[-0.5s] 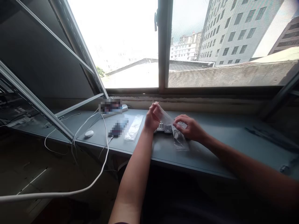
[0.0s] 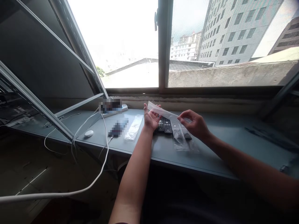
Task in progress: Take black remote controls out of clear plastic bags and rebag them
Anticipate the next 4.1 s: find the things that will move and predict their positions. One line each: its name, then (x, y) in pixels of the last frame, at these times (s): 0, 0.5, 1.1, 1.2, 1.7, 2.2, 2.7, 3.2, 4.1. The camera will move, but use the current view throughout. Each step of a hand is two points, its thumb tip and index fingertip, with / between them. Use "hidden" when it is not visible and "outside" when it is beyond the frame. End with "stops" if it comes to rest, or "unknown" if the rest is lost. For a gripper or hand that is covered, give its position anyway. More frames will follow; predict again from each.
left hand: (146, 103)/(158, 103) (167, 111)/(172, 112) (165, 111)/(167, 110) (164, 110)/(166, 110) (170, 112)/(168, 111) (171, 114)/(171, 113) (173, 115)/(173, 114) (173, 115)/(174, 115) (171, 112)/(172, 110)
right hand: (178, 118)/(180, 118) (178, 120)/(174, 118) (179, 119)/(175, 113) (178, 120)/(173, 115) (175, 123)/(171, 118) (175, 124)/(169, 119) (175, 124)/(171, 121) (175, 123)/(171, 116) (175, 123)/(172, 120)

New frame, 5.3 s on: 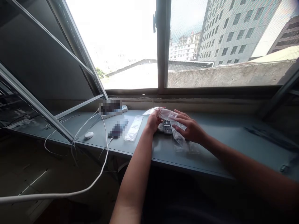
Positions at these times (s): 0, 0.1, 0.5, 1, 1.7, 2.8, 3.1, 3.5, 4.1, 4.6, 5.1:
clear plastic bag: (161, 112) (161, 112) (160, 114) (160, 115) (161, 115) (149, 112) stops
left hand: (160, 108)/(165, 107) (162, 109)/(167, 108) (151, 108)/(155, 107) (145, 109)/(149, 107) (142, 108)/(148, 106) (147, 108)/(152, 105) (147, 109)/(152, 107) (148, 108)/(153, 107) stops
right hand: (173, 126)/(168, 119) (173, 127)/(168, 120) (173, 127)/(167, 122) (173, 127)/(168, 123) (173, 128)/(167, 123) (172, 129)/(167, 116) (171, 143)/(165, 126) (172, 144)/(167, 124) (172, 145)/(167, 125) stops

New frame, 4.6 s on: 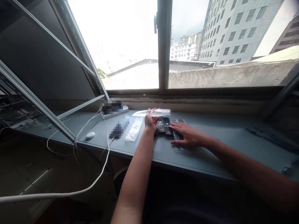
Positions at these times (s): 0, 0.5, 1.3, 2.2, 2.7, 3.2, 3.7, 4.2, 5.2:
black remote control: (167, 126) (167, 126) (167, 126) (167, 126) (168, 127) (169, 131) (174, 125) (175, 120) (185, 113)
right hand: (172, 145)/(168, 126) (171, 144)/(168, 126) (170, 144)/(167, 127) (169, 141)/(167, 127) (168, 141)/(165, 130) (168, 142)/(163, 132) (174, 125)/(169, 123) (181, 113)/(175, 119) (189, 110)/(184, 112)

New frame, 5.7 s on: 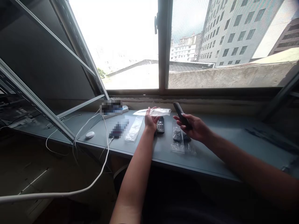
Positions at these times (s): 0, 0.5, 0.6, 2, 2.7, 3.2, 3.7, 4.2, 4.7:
black remote control: (183, 116) (184, 118) (184, 118) (183, 118) (180, 123) (182, 115) (179, 122) (178, 118) (178, 118)
left hand: (149, 107)/(155, 106) (149, 107)/(155, 106) (149, 107)/(155, 106) (151, 107)/(156, 107) (148, 107)/(155, 107) (151, 106)/(156, 107) (156, 106)/(157, 106) (153, 108)/(152, 107) (150, 108)/(150, 107)
right hand: (182, 115)/(181, 115) (183, 113)/(180, 114) (185, 112)/(179, 114) (181, 117)/(182, 116) (175, 126)/(174, 120) (179, 116)/(178, 116) (176, 122)/(174, 118) (176, 118)/(175, 112) (177, 118)/(176, 115)

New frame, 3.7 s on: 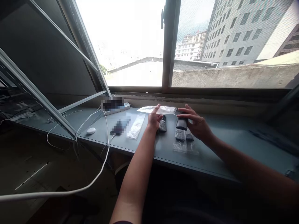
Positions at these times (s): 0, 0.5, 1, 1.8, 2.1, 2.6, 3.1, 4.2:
clear plastic bag: (157, 110) (151, 110) (150, 111) (152, 107) (157, 108) (160, 108) (161, 105) (162, 106)
black remote control: (182, 121) (181, 117) (181, 117) (175, 118) (175, 116) (170, 114) (169, 112) (168, 109)
left hand: (159, 104)/(160, 104) (156, 106)/(155, 105) (153, 106)/(153, 105) (161, 106)/(163, 105) (172, 109)/(170, 109) (169, 107)/(168, 110) (175, 111)/(174, 112) (167, 106)/(166, 107)

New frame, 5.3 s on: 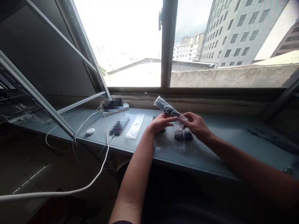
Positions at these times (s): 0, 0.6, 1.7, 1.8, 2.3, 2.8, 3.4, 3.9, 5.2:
clear plastic bag: (171, 111) (168, 114) (159, 110) (158, 111) (167, 112) (167, 112) (169, 116) (177, 119) (174, 131)
black remote control: (168, 108) (165, 112) (155, 110) (154, 110) (164, 110) (164, 110) (165, 113) (175, 116) (173, 128)
left hand: (177, 118)/(178, 117) (163, 106)/(165, 106) (158, 106)/(158, 107) (157, 106)/(157, 107) (172, 110)/(172, 108) (159, 108)/(158, 108) (160, 107)/(158, 107) (164, 108)/(160, 107) (162, 110)/(163, 109)
right hand: (177, 118)/(181, 119) (176, 119)/(182, 122) (178, 116)/(181, 121) (181, 114)/(182, 117) (175, 121)/(175, 127) (177, 118)/(179, 126) (181, 113)/(180, 113) (176, 121)/(172, 119) (171, 134)/(168, 130)

